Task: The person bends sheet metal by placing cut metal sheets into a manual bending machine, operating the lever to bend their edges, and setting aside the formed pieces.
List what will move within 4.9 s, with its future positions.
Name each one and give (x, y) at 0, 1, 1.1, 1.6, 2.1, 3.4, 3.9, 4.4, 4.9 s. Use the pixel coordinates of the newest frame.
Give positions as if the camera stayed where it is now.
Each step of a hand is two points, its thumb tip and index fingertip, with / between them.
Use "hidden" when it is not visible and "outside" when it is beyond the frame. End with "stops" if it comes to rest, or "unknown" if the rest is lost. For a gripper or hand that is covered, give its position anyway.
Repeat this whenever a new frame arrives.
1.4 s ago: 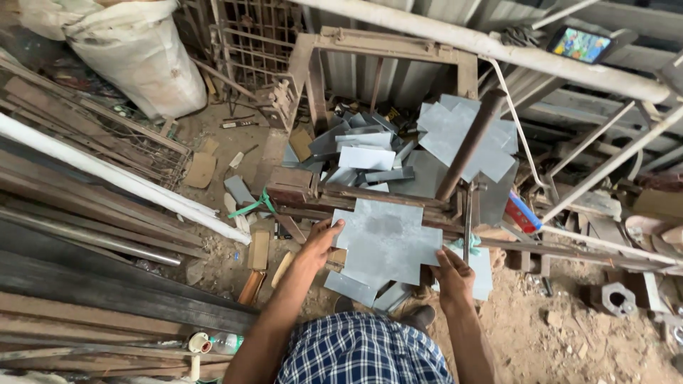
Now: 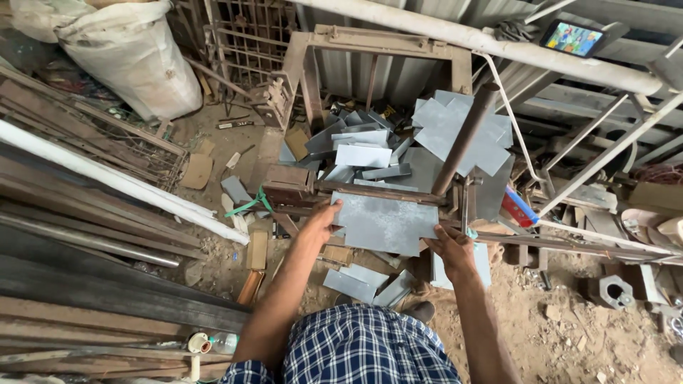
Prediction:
rusty bending machine lever: (465, 140) (465, 140) (465, 140) (465, 140) (465, 140) (475, 192) (470, 193) (472, 191) (448, 224)
left hand: (342, 201)/(343, 200) (345, 199)/(347, 199) (346, 198)/(348, 198) (344, 199)/(347, 199) (346, 206)/(345, 209) (355, 231)/(357, 237) (361, 236)/(363, 239) (359, 235)/(361, 237) (357, 228)/(360, 232)
right hand: (438, 227)/(436, 227) (443, 225)/(440, 225) (443, 224)/(441, 224) (441, 224)/(439, 223) (463, 204)/(464, 200) (480, 187)/(494, 183) (457, 159)/(482, 182) (440, 196)/(453, 189) (450, 254)/(444, 213)

